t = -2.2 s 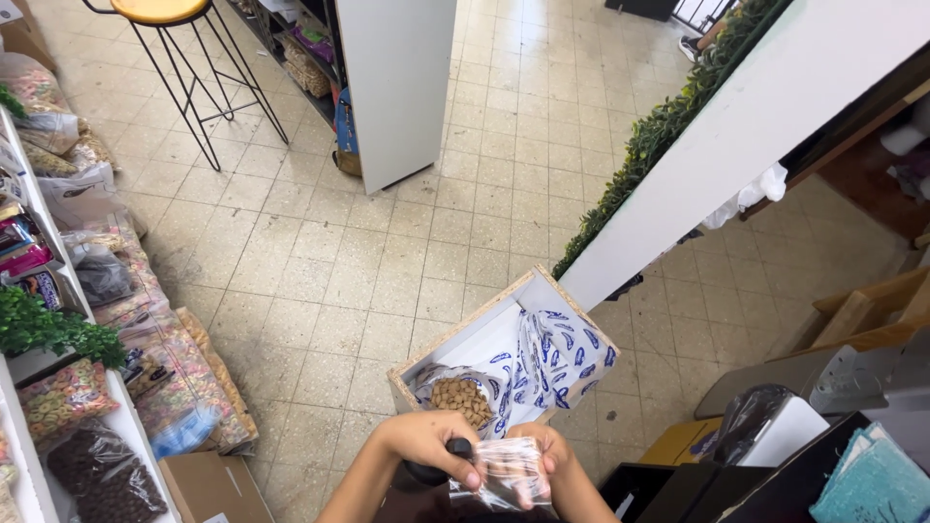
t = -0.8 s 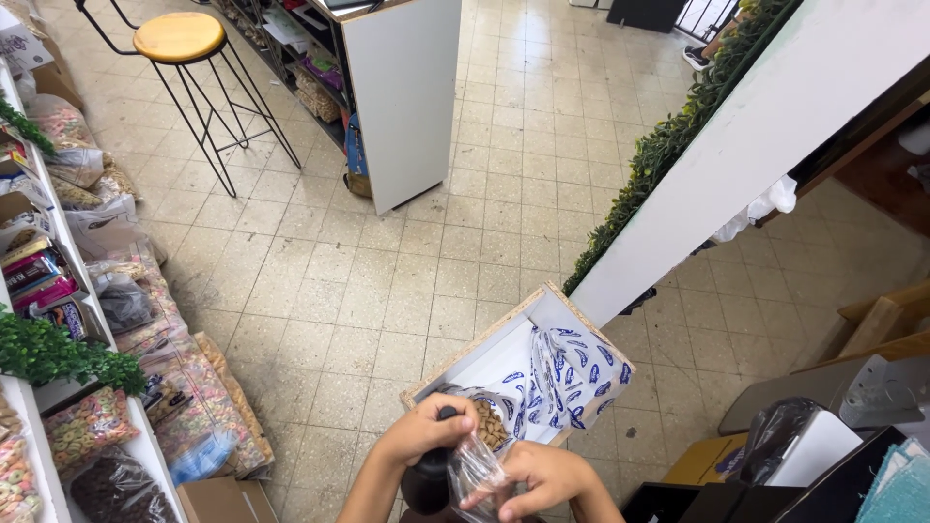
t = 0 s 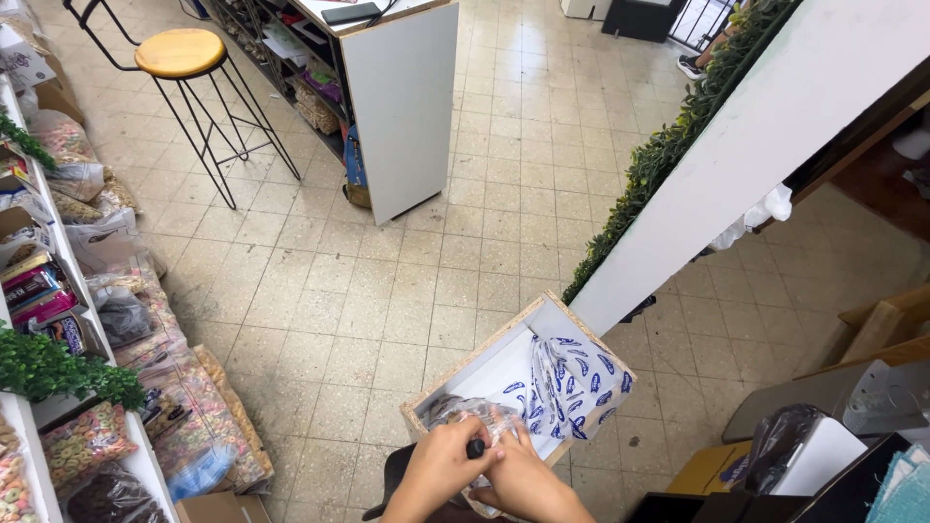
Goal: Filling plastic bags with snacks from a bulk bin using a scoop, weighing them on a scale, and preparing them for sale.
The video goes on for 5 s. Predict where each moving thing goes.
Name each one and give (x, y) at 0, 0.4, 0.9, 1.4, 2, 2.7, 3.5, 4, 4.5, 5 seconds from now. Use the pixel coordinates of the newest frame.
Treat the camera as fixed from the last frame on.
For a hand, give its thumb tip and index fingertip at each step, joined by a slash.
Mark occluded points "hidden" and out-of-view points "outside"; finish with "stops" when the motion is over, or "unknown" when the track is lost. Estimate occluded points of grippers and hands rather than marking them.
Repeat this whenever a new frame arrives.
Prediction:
black plastic scoop: (400, 468) (400, 465) (398, 460) (414, 458) (408, 470) (366, 482) (368, 495) (365, 506) (364, 512) (357, 510)
small clear plastic bag: (497, 433) (480, 430) (459, 419) (472, 416) (472, 416) (455, 408) (457, 423) (456, 432) (451, 432) (452, 443)
left hand: (500, 452)/(483, 449) (482, 463)/(473, 459) (470, 466)/(463, 467) (484, 475)/(482, 481) (488, 475)/(477, 469) (437, 447)/(432, 436) (447, 471)/(438, 454) (444, 474)/(435, 453) (428, 478)/(431, 455) (437, 465)/(425, 451)
right hand: (471, 493)/(462, 432) (455, 480)/(454, 426) (461, 444)/(453, 401) (470, 422)/(466, 386) (492, 411)/(479, 372) (443, 451)/(433, 449) (454, 500)/(447, 449) (445, 482)/(454, 479) (446, 480)/(458, 478) (439, 492)/(438, 502)

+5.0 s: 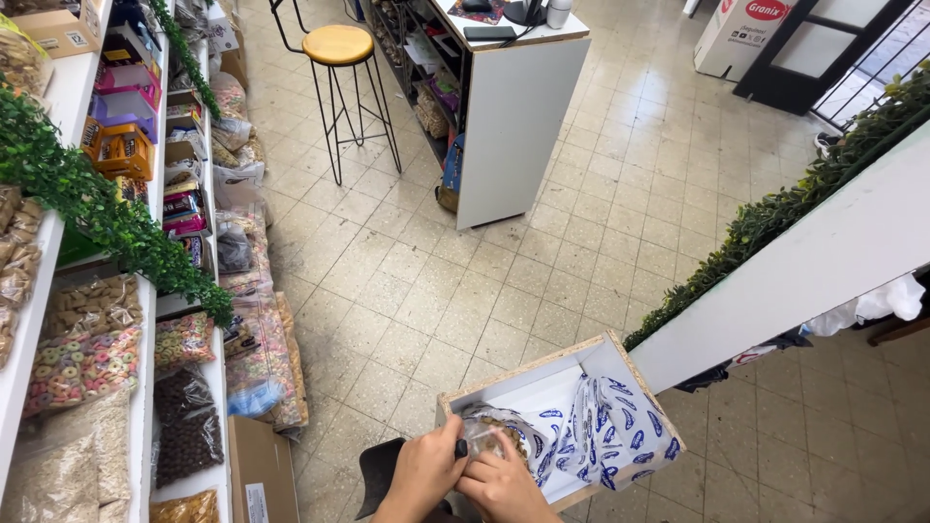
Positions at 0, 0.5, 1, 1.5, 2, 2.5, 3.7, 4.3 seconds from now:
black plastic scoop: (381, 469) (362, 460) (390, 462) (453, 423) (493, 449) (491, 474) (557, 473) (541, 465)
small clear plastic bag: (482, 439) (469, 435) (476, 437) (491, 397) (525, 402) (487, 437) (452, 460) (470, 470)
blue-printed bulk bag of snacks: (517, 437) (517, 437) (517, 437) (517, 437) (517, 437) (517, 437) (517, 437) (538, 421)
left hand: (461, 456)/(455, 439) (444, 437)/(434, 427) (463, 454)/(463, 446) (464, 421)/(466, 417) (501, 447)/(501, 435) (457, 415)/(464, 404) (486, 431)/(484, 423) (492, 437)/(491, 440)
right hand: (459, 477)/(456, 487) (481, 461)/(478, 465) (466, 461)/(474, 443) (463, 479)/(463, 454) (486, 462)/(480, 446) (482, 472)/(484, 450) (555, 521)/(563, 493) (537, 478)/(539, 483)

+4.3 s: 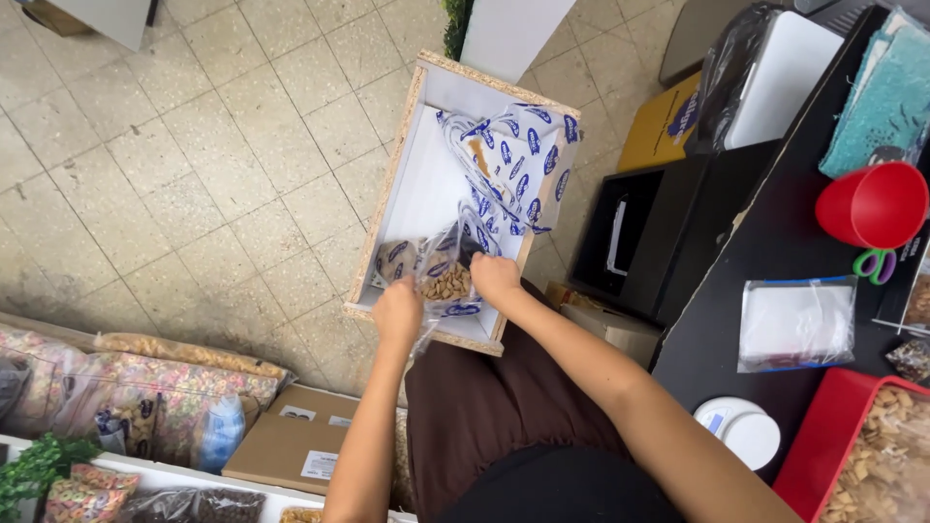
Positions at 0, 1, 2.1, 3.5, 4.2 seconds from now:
black plastic scoop: (469, 253) (473, 285) (468, 282) (498, 268) (506, 263)
small clear plastic bag: (423, 334) (463, 355) (399, 330) (419, 286) (430, 282)
blue-printed bulk bag of snacks: (436, 276) (423, 267) (424, 265) (382, 326) (382, 326)
left hand: (413, 290)/(414, 291) (481, 308)/(477, 305) (393, 297)/(387, 295) (389, 281)/(412, 280) (432, 306)/(435, 275)
right hand: (476, 268)/(480, 268) (489, 286)/(476, 287) (501, 289)/(503, 281) (527, 285)/(530, 283) (538, 284)/(540, 286)

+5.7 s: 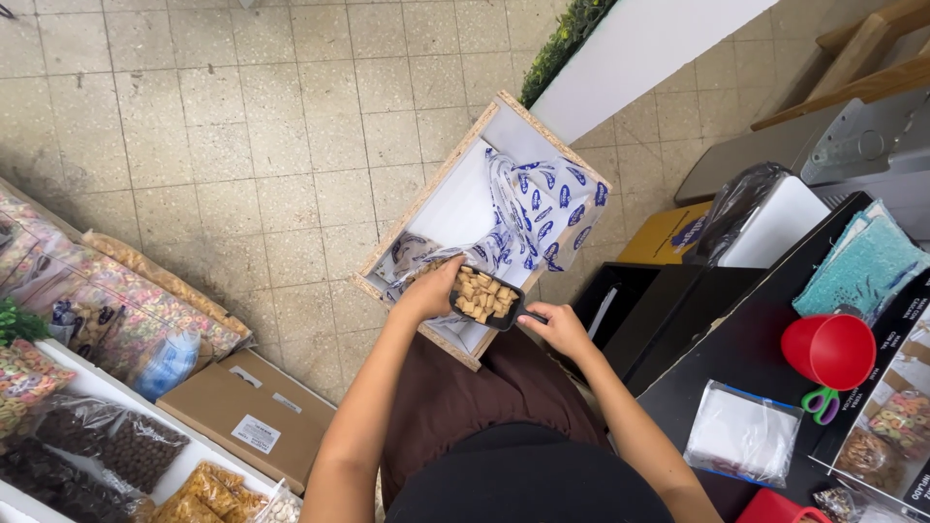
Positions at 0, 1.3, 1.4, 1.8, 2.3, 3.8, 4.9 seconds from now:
black plastic scoop: (491, 299) (493, 301) (492, 302) (490, 301) (502, 279) (469, 280) (475, 302)
small clear plastic bag: (429, 273) (443, 274) (443, 275) (441, 275) (440, 283) (460, 304) (475, 327)
blue-printed bulk bag of snacks: (418, 263) (418, 263) (418, 263) (418, 263) (418, 263) (450, 240) (449, 250)
left hand: (444, 309)/(463, 260) (456, 305)/(469, 270) (457, 306)/(470, 270) (457, 306)/(467, 270) (423, 299)/(437, 279) (449, 285)/(442, 293) (472, 310)/(462, 322)
right hand: (517, 318)/(518, 315) (515, 316)/(520, 318) (514, 316)/(519, 318) (512, 314)/(518, 316) (524, 298)/(530, 297) (481, 286)/(486, 295) (481, 311)/(486, 320)

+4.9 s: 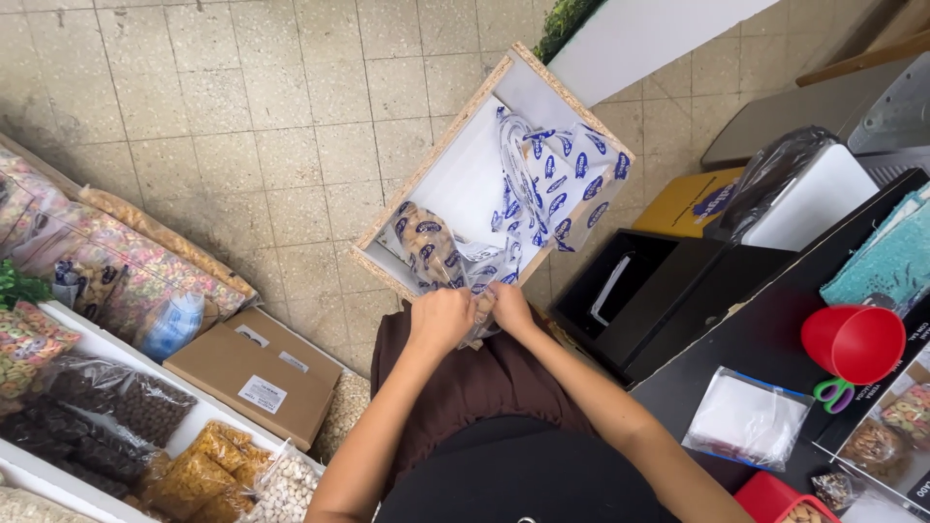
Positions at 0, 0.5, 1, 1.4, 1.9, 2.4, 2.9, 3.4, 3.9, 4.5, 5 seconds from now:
black plastic scoop: (480, 283) (479, 284) (489, 288) (495, 296) (485, 286) (492, 278) (493, 283) (489, 290) (488, 288) (485, 294) (474, 299)
small clear plastic bag: (477, 318) (481, 331) (499, 341) (478, 335) (430, 297) (427, 268) (434, 261) (441, 255) stops
blue-printed bulk bag of snacks: (443, 257) (444, 266) (453, 269) (461, 276) (437, 274) (452, 254) stops
left hand: (473, 301)/(463, 312) (480, 309)/(470, 319) (499, 325)/(489, 335) (470, 317)/(462, 325) (411, 284)/(405, 293) (420, 283)/(402, 279) (430, 262)/(424, 261) (449, 247)/(446, 251) (439, 260)/(443, 265) (431, 252)/(435, 251) (447, 254)/(443, 249)
right hand: (485, 293)/(490, 302) (489, 292)/(492, 305) (497, 296)/(492, 294) (512, 301)/(514, 321) (515, 291)/(519, 307) (524, 287)/(527, 305) (529, 292)/(533, 311) (530, 298)/(530, 315) (526, 297)/(524, 311) (524, 301)/(523, 316) (513, 301)/(515, 320)

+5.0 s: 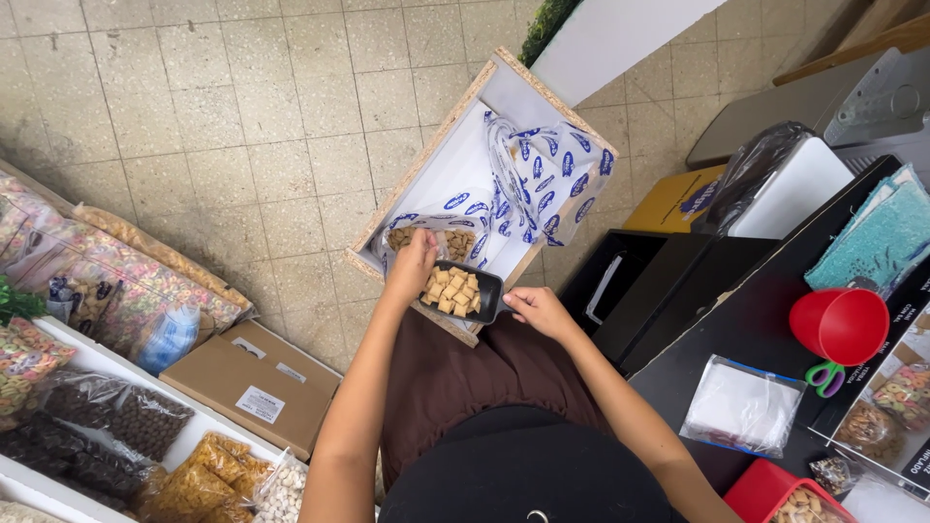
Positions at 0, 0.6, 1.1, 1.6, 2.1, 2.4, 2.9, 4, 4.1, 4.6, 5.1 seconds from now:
black plastic scoop: (466, 293) (477, 279) (477, 285) (476, 290) (475, 287) (480, 280) (484, 275) (479, 278) (482, 271) (467, 256) (462, 256)
small clear plastic bag: (430, 250) (430, 256) (432, 253) (428, 244) (445, 244) (442, 245) (443, 261) (443, 273) (438, 267) (429, 270) (442, 257)
left hand: (438, 251)/(434, 245) (428, 260)/(429, 264) (429, 259)/(426, 266) (429, 256)/(435, 257) (437, 266)/(454, 253) (436, 268)/(456, 246) (437, 278)/(458, 244) (430, 291)/(442, 255) (422, 288)/(433, 255) (414, 287)/(431, 260) (409, 282)/(439, 260)
right hand: (505, 295)/(508, 313) (514, 290)/(511, 305) (515, 294)/(514, 311) (514, 298)/(513, 313) (512, 294)/(511, 310) (517, 290)/(513, 304) (516, 288)/(520, 302) (508, 280)/(519, 286) (512, 277)/(522, 281) (483, 266)/(490, 261) (466, 280)/(463, 257)

